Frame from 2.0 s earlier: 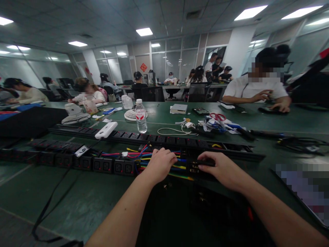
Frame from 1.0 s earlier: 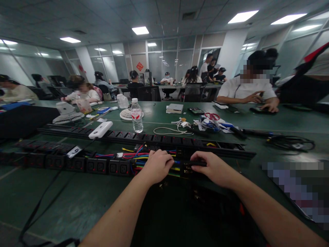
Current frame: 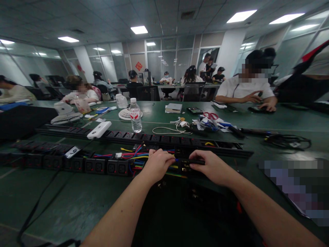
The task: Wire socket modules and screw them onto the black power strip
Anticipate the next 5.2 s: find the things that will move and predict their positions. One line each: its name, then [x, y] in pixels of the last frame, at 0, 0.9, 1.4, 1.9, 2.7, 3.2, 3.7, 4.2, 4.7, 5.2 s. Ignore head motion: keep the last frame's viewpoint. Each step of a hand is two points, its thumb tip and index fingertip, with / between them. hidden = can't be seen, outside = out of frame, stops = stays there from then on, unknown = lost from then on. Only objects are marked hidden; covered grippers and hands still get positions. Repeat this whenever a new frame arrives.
left hand: [174, 159]/[174, 163] [175, 160]/[175, 163] [175, 159]/[175, 163] [175, 159]/[175, 162] [175, 160]/[175, 163] [174, 160]/[176, 158] [174, 168]/[174, 166] [173, 163]/[176, 165] [171, 166]/[171, 164] [170, 184]/[169, 179]

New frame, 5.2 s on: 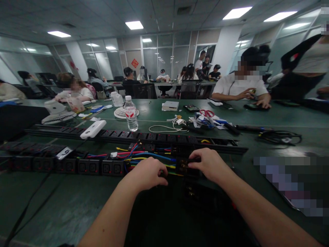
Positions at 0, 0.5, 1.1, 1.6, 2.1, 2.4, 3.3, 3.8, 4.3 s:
left hand: [166, 183]/[165, 177] [166, 179]/[166, 175] [167, 167]/[166, 166] [162, 156]/[164, 156] [166, 159]/[165, 161] [167, 159]/[166, 161] [166, 163]/[165, 160] [165, 166]/[164, 163] [166, 166]/[166, 162]

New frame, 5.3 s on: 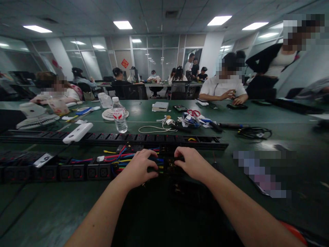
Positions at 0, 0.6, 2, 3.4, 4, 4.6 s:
black socket module with brass terminals: [175, 166] [173, 161] [173, 185] stops
black plastic end housing: [187, 193] [187, 193] hidden [185, 163] [187, 165] [187, 164]
left hand: [156, 174]/[156, 171] [152, 159]/[151, 154] [155, 172]/[151, 169] [160, 171]/[162, 170] [158, 172]/[161, 171] [157, 175]/[161, 174]

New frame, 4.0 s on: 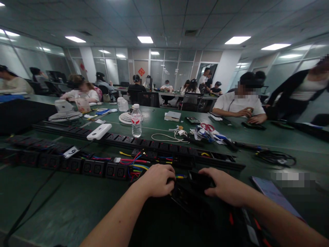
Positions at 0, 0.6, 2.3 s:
right hand: [209, 192]/[200, 174] [210, 190]/[201, 173] [202, 188]/[194, 169]

